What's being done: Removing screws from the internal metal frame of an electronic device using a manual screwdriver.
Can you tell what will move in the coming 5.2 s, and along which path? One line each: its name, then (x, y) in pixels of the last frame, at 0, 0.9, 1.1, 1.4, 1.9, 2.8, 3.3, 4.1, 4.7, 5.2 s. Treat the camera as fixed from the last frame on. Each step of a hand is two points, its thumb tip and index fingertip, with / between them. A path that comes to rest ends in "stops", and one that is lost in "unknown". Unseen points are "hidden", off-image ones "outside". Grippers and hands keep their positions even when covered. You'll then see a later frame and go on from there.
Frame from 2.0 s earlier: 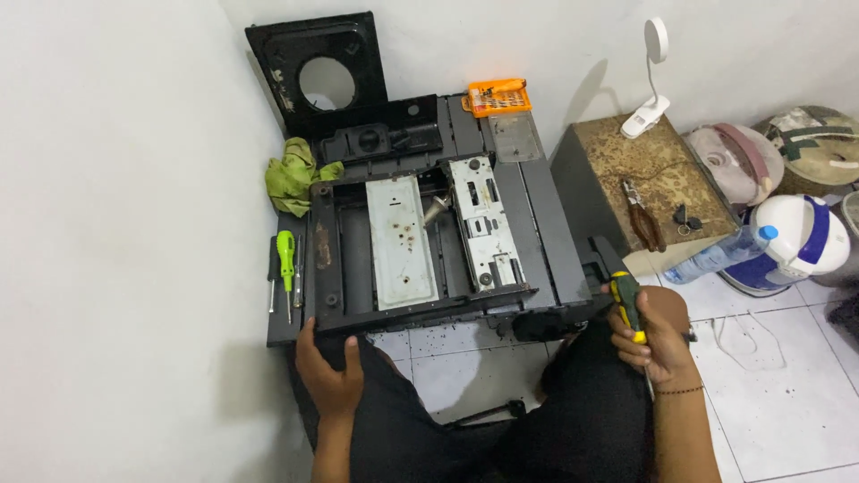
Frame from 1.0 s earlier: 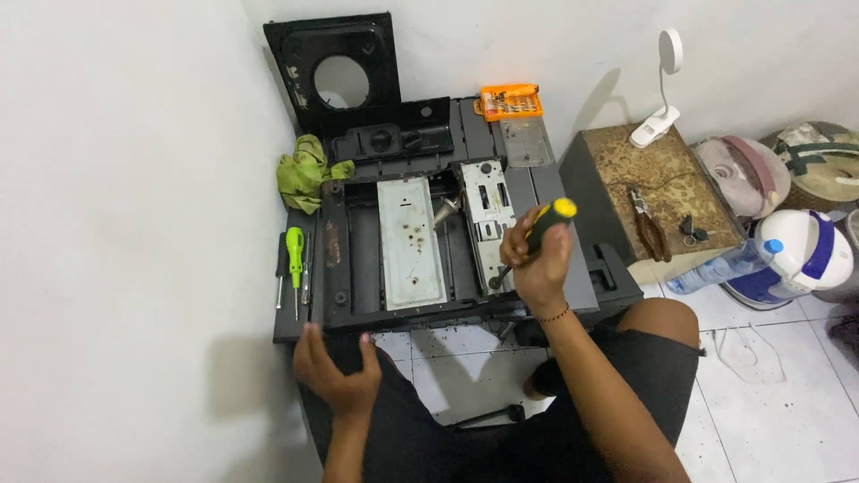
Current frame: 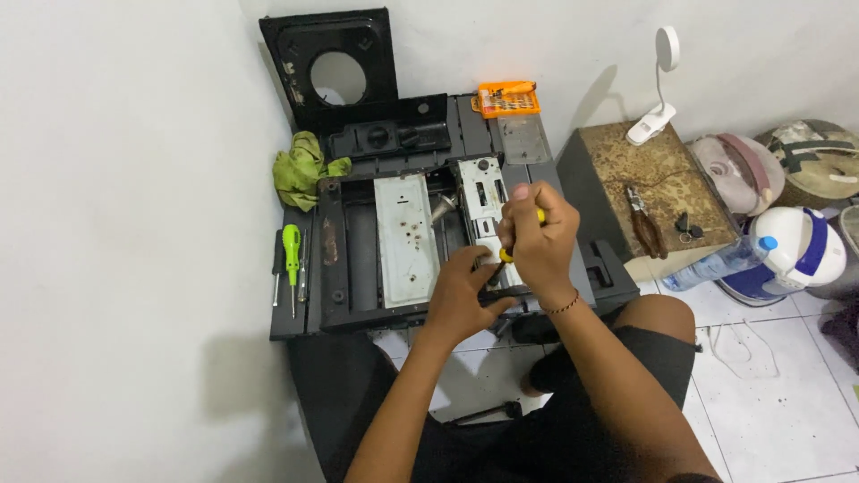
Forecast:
yellow and dark green screwdriver: (514, 244) (522, 261) (516, 251) (507, 251) (499, 250) (505, 250) (512, 253) (508, 245) (515, 250) (516, 245)
left hand: (516, 298)/(496, 270) (512, 306)/(498, 275) (515, 307)/(498, 278) (494, 284)/(497, 280) (490, 282)/(497, 277) (497, 286)/(495, 278) (497, 289)/(493, 283) (499, 294)/(493, 282) (489, 296)/(495, 282) (489, 296)/(492, 286)
right hand: (521, 183)/(510, 226) (511, 274)/(513, 276) (516, 226)/(521, 218) (516, 197)/(504, 221) (489, 205)/(497, 210) (507, 234)/(508, 217) (536, 240)/(524, 220) (516, 231)/(523, 199) (515, 232)/(510, 211) (519, 243)/(530, 202)

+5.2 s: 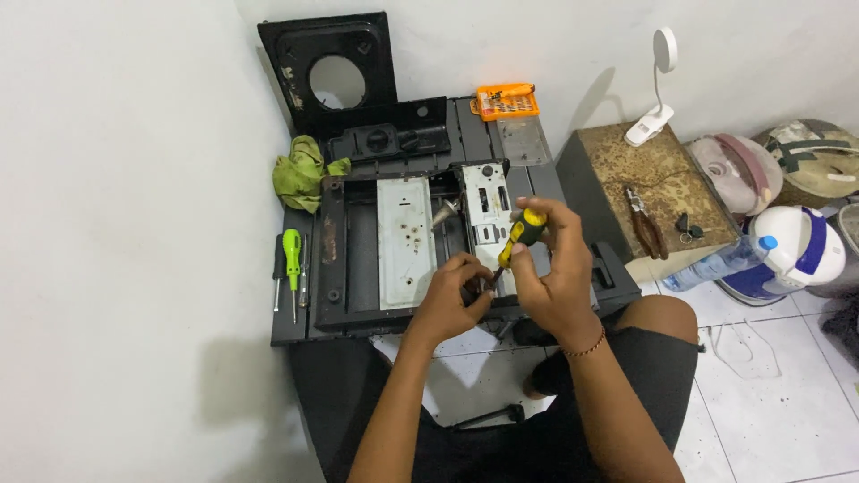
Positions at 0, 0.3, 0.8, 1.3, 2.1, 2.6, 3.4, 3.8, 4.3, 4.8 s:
right hand: (520, 239)/(531, 198) (517, 231)/(535, 213) (524, 239)/(534, 223) (503, 237)/(513, 219) (502, 225)/(513, 195) (525, 227)/(537, 200) (503, 237)/(543, 223) (514, 229)/(524, 215) (509, 238)/(510, 196) (511, 241)/(537, 193)

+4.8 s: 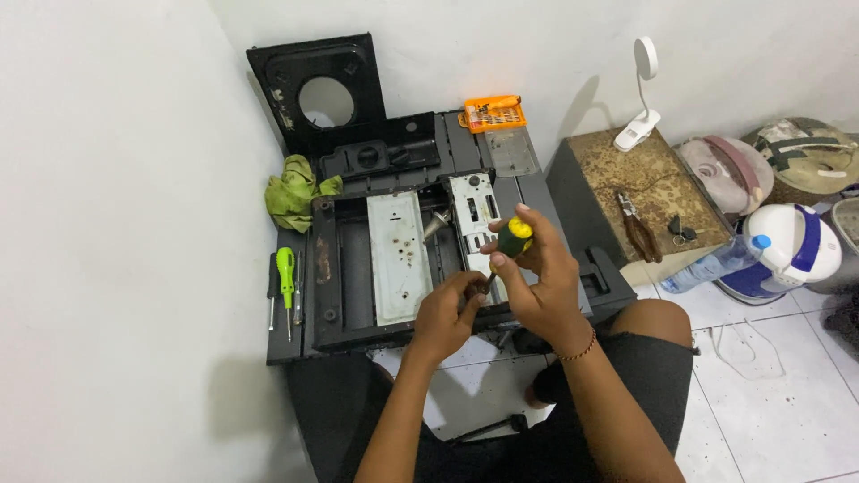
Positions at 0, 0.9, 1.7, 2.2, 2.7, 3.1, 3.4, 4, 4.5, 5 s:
yellow and dark green screwdriver: (509, 244) (533, 308) (524, 294) (565, 196) (537, 173) (538, 172) (556, 199) (547, 366) (503, 385) (504, 392)
small round black rubber foot: hidden (489, 299) (491, 305) (504, 247) (514, 206) (520, 180) stops
left hand: (482, 293)/(485, 281) (492, 305)/(489, 293) (495, 314)/(492, 300) (505, 324)/(498, 299) (500, 322)/(497, 302) (498, 324)/(498, 304) (498, 324)/(496, 304) (498, 393)/(504, 369) (465, 390)/(458, 386) (453, 382)/(441, 342)
right hand: (497, 253)/(519, 205) (505, 312)/(509, 300) (496, 309)/(503, 317) (548, 212)/(551, 213) (530, 179)/(533, 182) (529, 181)/(536, 179) (541, 167)/(562, 170) (545, 366)/(551, 340) (509, 410)/(496, 369) (503, 411)/(486, 374)

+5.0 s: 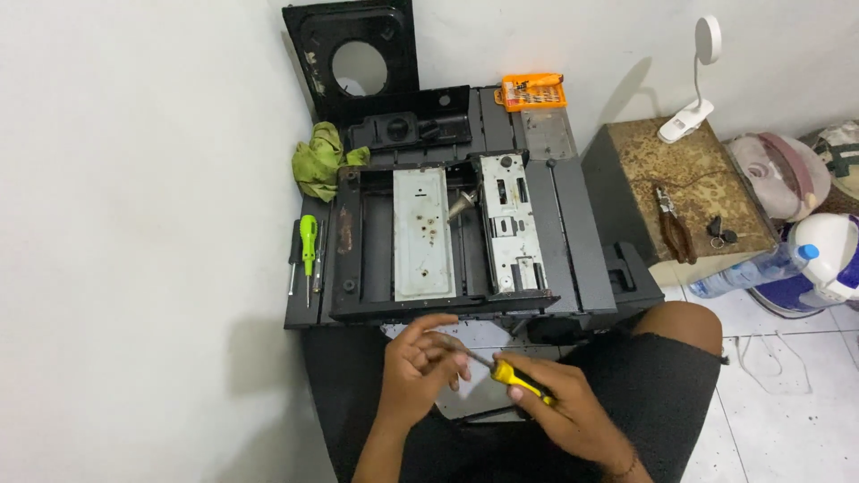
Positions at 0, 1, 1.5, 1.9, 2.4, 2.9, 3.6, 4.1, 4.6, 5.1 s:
yellow and dark green screwdriver: (514, 377) (504, 371) (547, 362) (558, 342) (618, 311) (601, 189) (556, 98) (544, 105) (532, 110) (538, 110)
left hand: (464, 362)/(455, 321) (483, 357)/(487, 345) (485, 312)/(475, 299) (482, 317)/(472, 309) (556, 399)/(534, 374) (571, 444)/(542, 388) (478, 173)/(456, 166) stops
right hand: (511, 395)/(498, 358) (511, 387)/(495, 357) (556, 371)/(537, 343) (560, 368)/(551, 321) (614, 331)/(616, 295) (602, 219)/(616, 185) (556, 90)/(589, 43) (537, 97)/(566, 51) (509, 107)/(540, 68) (516, 110)/(543, 72)

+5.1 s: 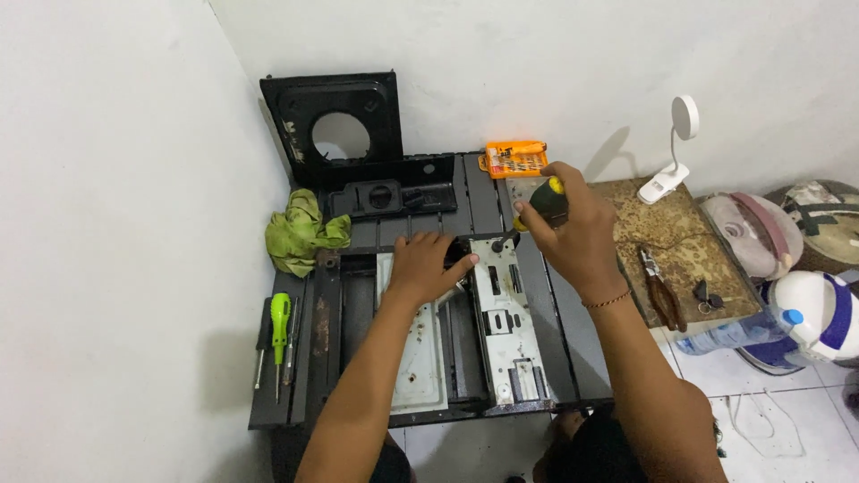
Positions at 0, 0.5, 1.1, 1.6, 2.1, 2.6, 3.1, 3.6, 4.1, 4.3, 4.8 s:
yellow and dark green screwdriver: (540, 204) (529, 192) (535, 192) (535, 193) (522, 194) stops
right hand: (517, 202)/(545, 168) (512, 181)/(545, 153) (518, 172)/(559, 155) (524, 172)/(560, 156) (508, 182)/(531, 162) (507, 181)/(526, 157) (510, 184)/(526, 161) (524, 182)/(541, 151) (524, 188)/(534, 157) (514, 187)/(537, 159) (514, 188)/(539, 163)

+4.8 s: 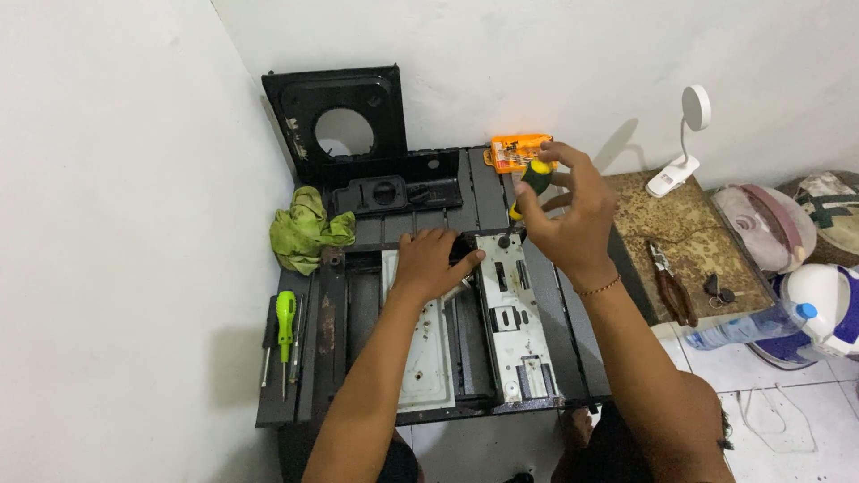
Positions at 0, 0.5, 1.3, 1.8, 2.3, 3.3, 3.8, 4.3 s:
right hand: (519, 181)/(545, 155) (535, 170)/(543, 145) (542, 178)/(550, 142) (534, 173)/(541, 143) (537, 182)/(540, 140) (534, 180)/(543, 140) stops

